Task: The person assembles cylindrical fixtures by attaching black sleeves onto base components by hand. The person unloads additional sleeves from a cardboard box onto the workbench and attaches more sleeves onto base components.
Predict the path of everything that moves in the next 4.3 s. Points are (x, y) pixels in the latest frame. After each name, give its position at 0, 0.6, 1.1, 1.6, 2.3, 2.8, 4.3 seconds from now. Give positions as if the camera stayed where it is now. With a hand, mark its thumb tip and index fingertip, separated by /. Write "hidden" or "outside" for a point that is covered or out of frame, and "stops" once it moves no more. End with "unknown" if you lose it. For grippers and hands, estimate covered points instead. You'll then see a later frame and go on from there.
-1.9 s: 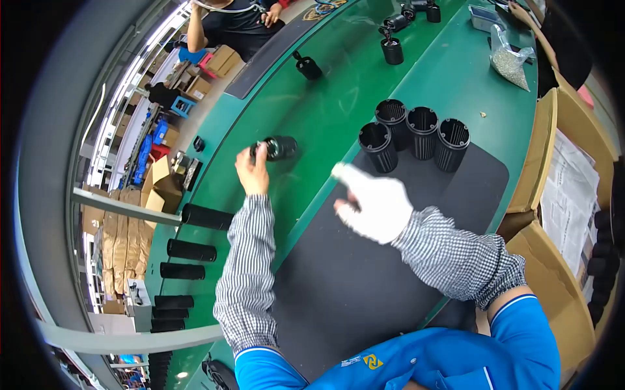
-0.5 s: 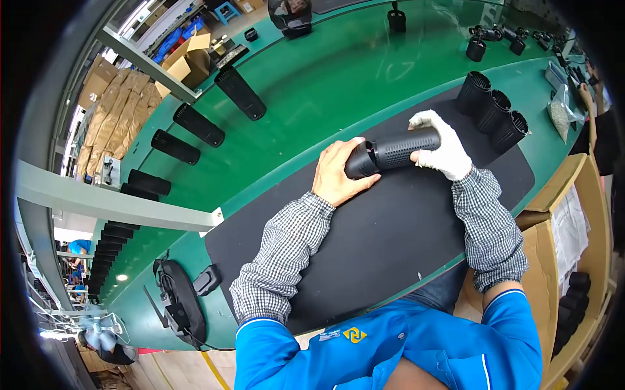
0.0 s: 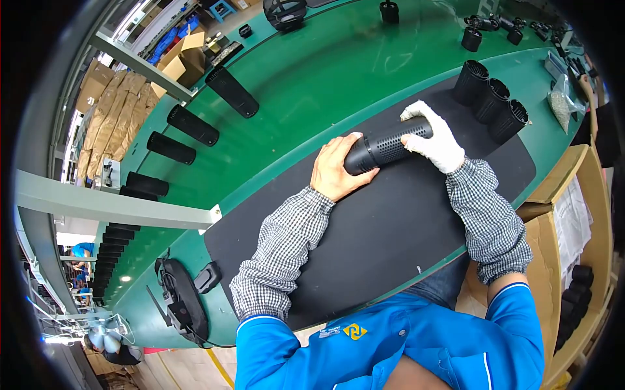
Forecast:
black cylindrical base component: (359, 158) (346, 157) (268, 67) (265, 101) stops
black perforated sleeve: (398, 139) (373, 136) (260, 47) (244, 80) stops
bunch of black sleeves: hidden hidden hidden hidden (576, 326) (576, 326) (565, 205)
left hand: (373, 172)/(360, 135) (369, 166)/(347, 135) (290, 71)/(264, 63) (296, 87)/(260, 88) (387, 147)/(384, 127) (374, 138)/(374, 128) (379, 148)/(378, 140)
right hand: (402, 141)/(405, 120) (374, 114)/(385, 108) (380, 136)/(390, 102) (383, 128)/(391, 111) (452, 176)/(452, 155) unknown

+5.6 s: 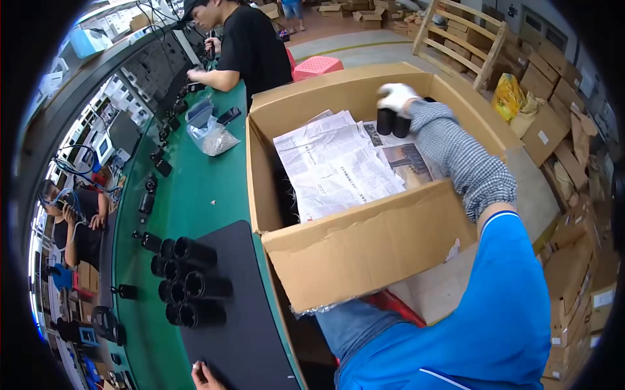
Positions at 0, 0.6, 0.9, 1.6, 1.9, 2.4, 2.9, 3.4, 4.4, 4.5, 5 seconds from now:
bunch of black sleeves: (396, 119) (397, 117) (395, 118) (396, 118) (394, 118) (391, 119) (227, 271) (194, 351) (190, 326) (189, 315) (191, 323)
left hand: (204, 364)/(197, 362) (203, 366)/(198, 362) (206, 367)/(200, 363) (207, 367)/(201, 362) (207, 367)/(201, 362) (208, 365)/(202, 361) (207, 366)/(192, 363) (186, 382)/(176, 370) (166, 350)/(171, 326) (168, 347)/(170, 329) (188, 371)/(177, 351)
right hand: (379, 106)/(379, 94) (400, 122)/(390, 110) (404, 126)/(390, 110) (409, 124)/(389, 112) (402, 126)/(386, 113) (396, 125)/(388, 113) (258, 285)/(227, 295) (203, 375)/(192, 367) (220, 367)/(191, 354) (225, 368)/(199, 358) (215, 362)/(194, 354)

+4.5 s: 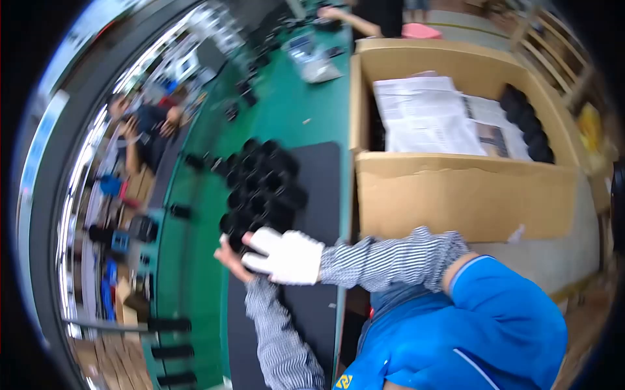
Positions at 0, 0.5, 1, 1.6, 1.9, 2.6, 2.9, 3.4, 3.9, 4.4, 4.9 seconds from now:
bunch of black sleeves: (250, 220) (252, 226) (251, 234) stops
bunch of black sleeves: (537, 144) (537, 144) (537, 144) (537, 144) (536, 144) (526, 142) (527, 144) (464, 93) (220, 326) (236, 285) (242, 263)
black perforated sleeve: hidden hidden hidden hidden hidden hidden hidden hidden (221, 322) (248, 287) (251, 280)
left hand: (215, 248)/(223, 231) (230, 273)/(225, 251) (229, 278)/(224, 265) (234, 269)/(237, 257) (229, 280)/(226, 270) (232, 283)/(228, 272) (234, 280)/(232, 268) (237, 273)/(238, 263) (221, 292)/(201, 285) (202, 290)/(214, 270) (204, 259)/(222, 236)
right hand: (273, 278)/(252, 259) (273, 263)/(255, 247) (521, 101)/(521, 87) (557, 163)/(555, 152) (552, 168)/(550, 156) (537, 131)/(533, 125) (534, 136)/(530, 128) (490, 88)/(473, 76) (236, 324)/(223, 322) (231, 287)/(219, 277) (303, 315)/(284, 312)

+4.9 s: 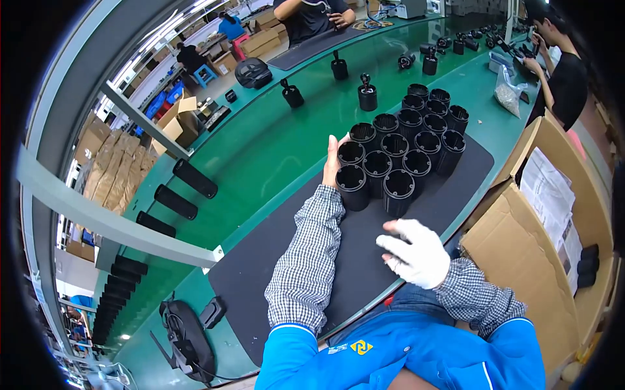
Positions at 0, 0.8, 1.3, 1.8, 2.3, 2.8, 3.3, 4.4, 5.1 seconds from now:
black perforated sleeve: (353, 187) (353, 187) (355, 189) (305, 207) (310, 204) (317, 200) stops
left hand: (330, 134)/(357, 133) (332, 157)/(356, 154) (373, 201)/(331, 165) (319, 217)/(293, 189) (323, 217)/(290, 189) (331, 220)/(297, 190) (328, 221)/(298, 195) stops
right hand: (390, 256)/(382, 240) (421, 211)/(428, 194) (402, 229)/(401, 210) (327, 226)/(308, 181) (309, 232)/(306, 200) (320, 231)/(313, 203) (328, 231)/(319, 205) (322, 226)/(317, 191) (322, 223)/(316, 193)

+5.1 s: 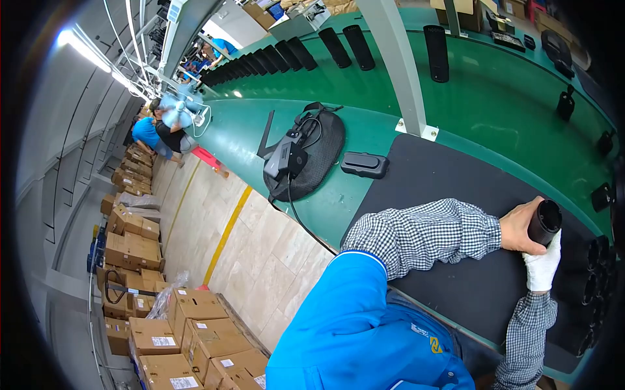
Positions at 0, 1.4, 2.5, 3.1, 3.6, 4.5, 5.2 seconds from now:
black cylindrical base component: (565, 105) (565, 105) (565, 105) (565, 105) (565, 105) (565, 105) (544, 94)
left hand: (541, 256)/(546, 207) (539, 253)/(546, 194) (536, 251)/(545, 196) (535, 250)/(545, 195) (533, 248)/(544, 196) (536, 251)/(545, 196) (547, 82)/(545, 73)

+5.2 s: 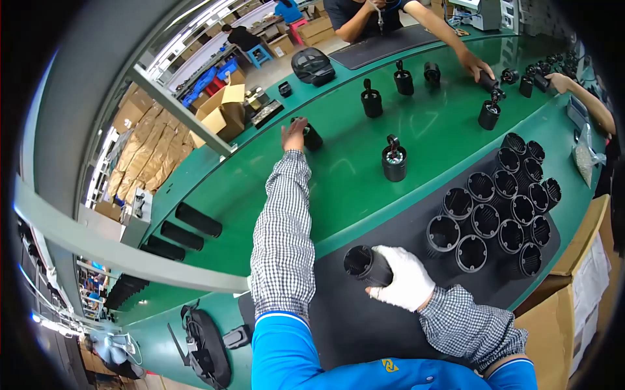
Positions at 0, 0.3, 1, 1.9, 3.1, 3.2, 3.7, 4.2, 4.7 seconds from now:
black perforated sleeve: (367, 265) (369, 268) (387, 255) (382, 259) (383, 278) stops
black cylindrical base component: (311, 136) (323, 149) (319, 325) (312, 298) (318, 310) (319, 310) (327, 311) stops
left hand: (304, 124)/(299, 116) (307, 139)/(302, 130) (364, 313)/(310, 278) (337, 291)/(318, 256) (348, 304)/(336, 267) (349, 304)/(339, 268) (357, 307)/(347, 272) stops
right hand: (370, 289)/(376, 250) (372, 290)/(378, 251) (378, 285)/(393, 239) (382, 286)/(395, 242) (388, 294)/(388, 260) (389, 293)/(390, 261) (387, 293)/(388, 260) (385, 295)/(385, 260) (386, 288)/(388, 259)

